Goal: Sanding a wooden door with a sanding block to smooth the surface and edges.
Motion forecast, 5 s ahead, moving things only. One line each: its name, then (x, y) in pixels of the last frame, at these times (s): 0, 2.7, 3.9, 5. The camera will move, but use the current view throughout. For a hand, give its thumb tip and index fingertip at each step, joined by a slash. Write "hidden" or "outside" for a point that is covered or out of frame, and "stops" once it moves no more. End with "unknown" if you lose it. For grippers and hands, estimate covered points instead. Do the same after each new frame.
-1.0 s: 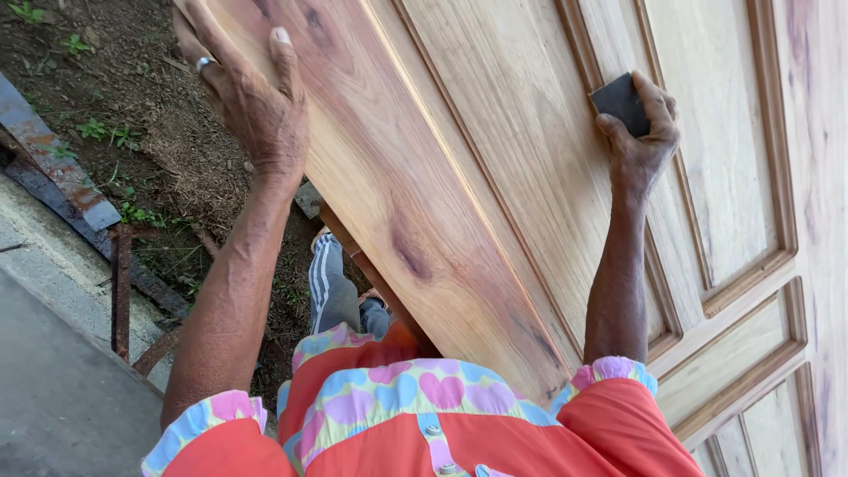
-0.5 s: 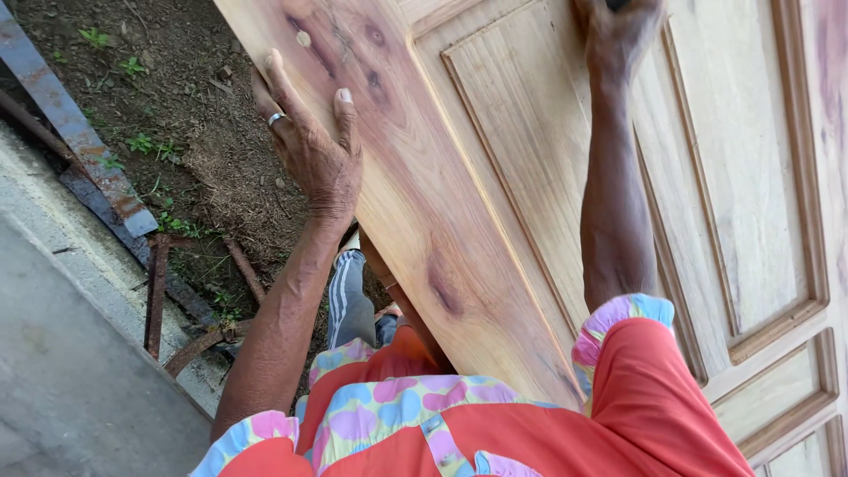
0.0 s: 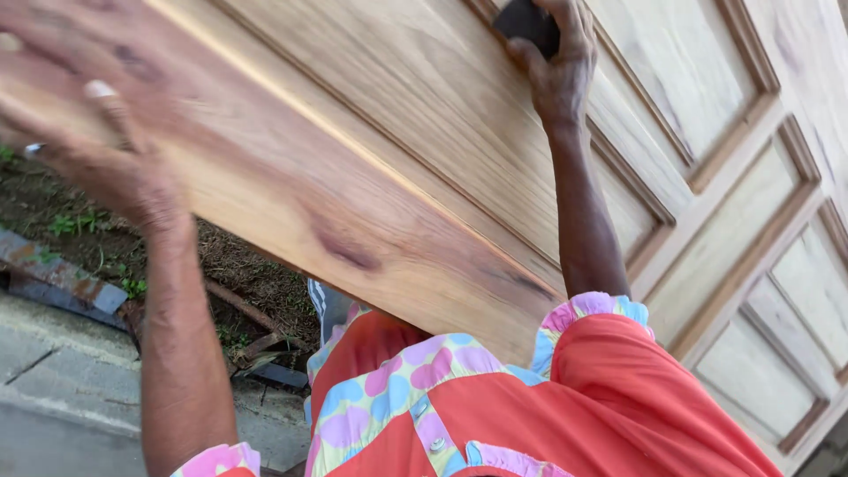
dark gray sanding block: (526, 25) (685, 159) (628, 124) (640, 151)
left hand: (115, 114)/(9, 107) (89, 50)/(94, 48) (106, 84)/(94, 95) (143, 110)/(123, 126)
right hand: (508, 43)/(538, 4) (661, 161)/(686, 143) (614, 135)/(638, 95) (633, 168)/(652, 132)

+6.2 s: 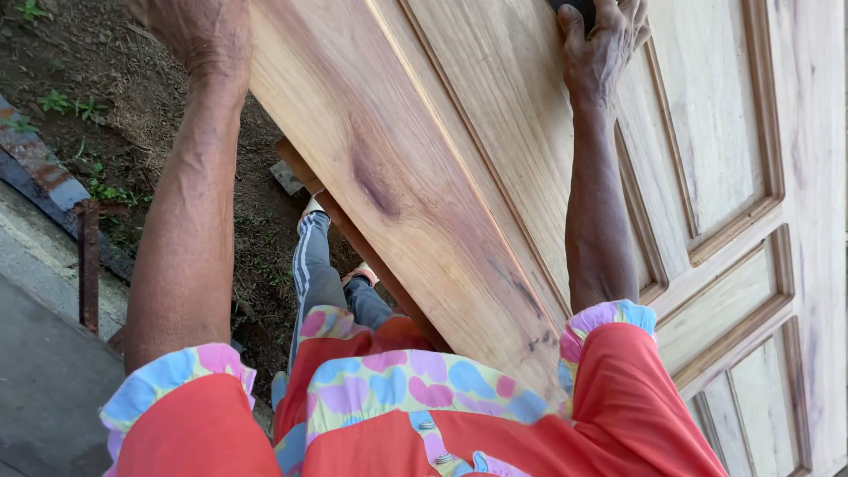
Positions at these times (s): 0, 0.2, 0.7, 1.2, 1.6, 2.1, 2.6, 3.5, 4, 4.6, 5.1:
dark gray sanding block: (572, 7) (576, 71) (591, 127) outside (609, 157) (582, 84) outside outside outside (573, 73) (554, 192)
left hand: (86, 80)/(26, 75) outside outside outside outside outside outside outside outside outside (387, 47)/outside
right hand: (564, 11)/outside (568, 87)/(595, 45) (581, 142)/(604, 100) outside (599, 167)/(630, 132) (568, 96)/(601, 53) outside outside unknown

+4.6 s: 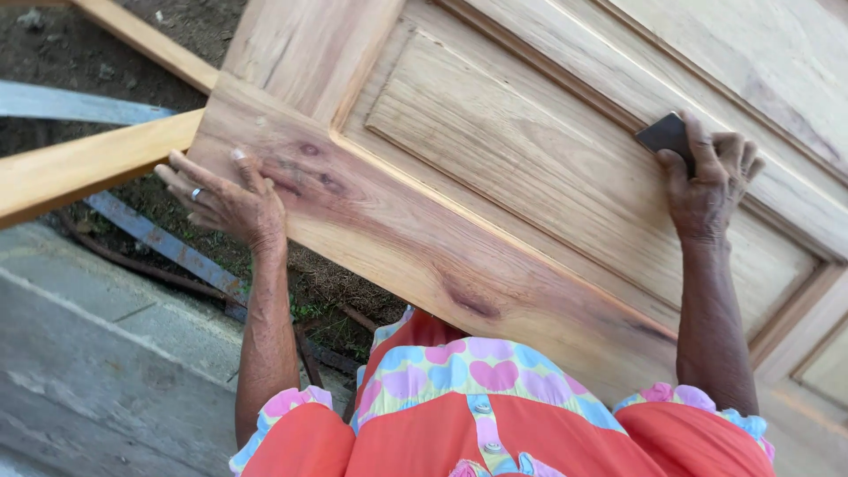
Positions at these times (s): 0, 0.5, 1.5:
dark gray sanding block: (666, 139) (702, 251) (609, 208)
left hand: (239, 150)/(169, 154) (479, 226)/(457, 176) (627, 212)/(617, 188)
right hand: (656, 160)/(685, 125) (708, 268)/(732, 248) (705, 413)/(731, 421)

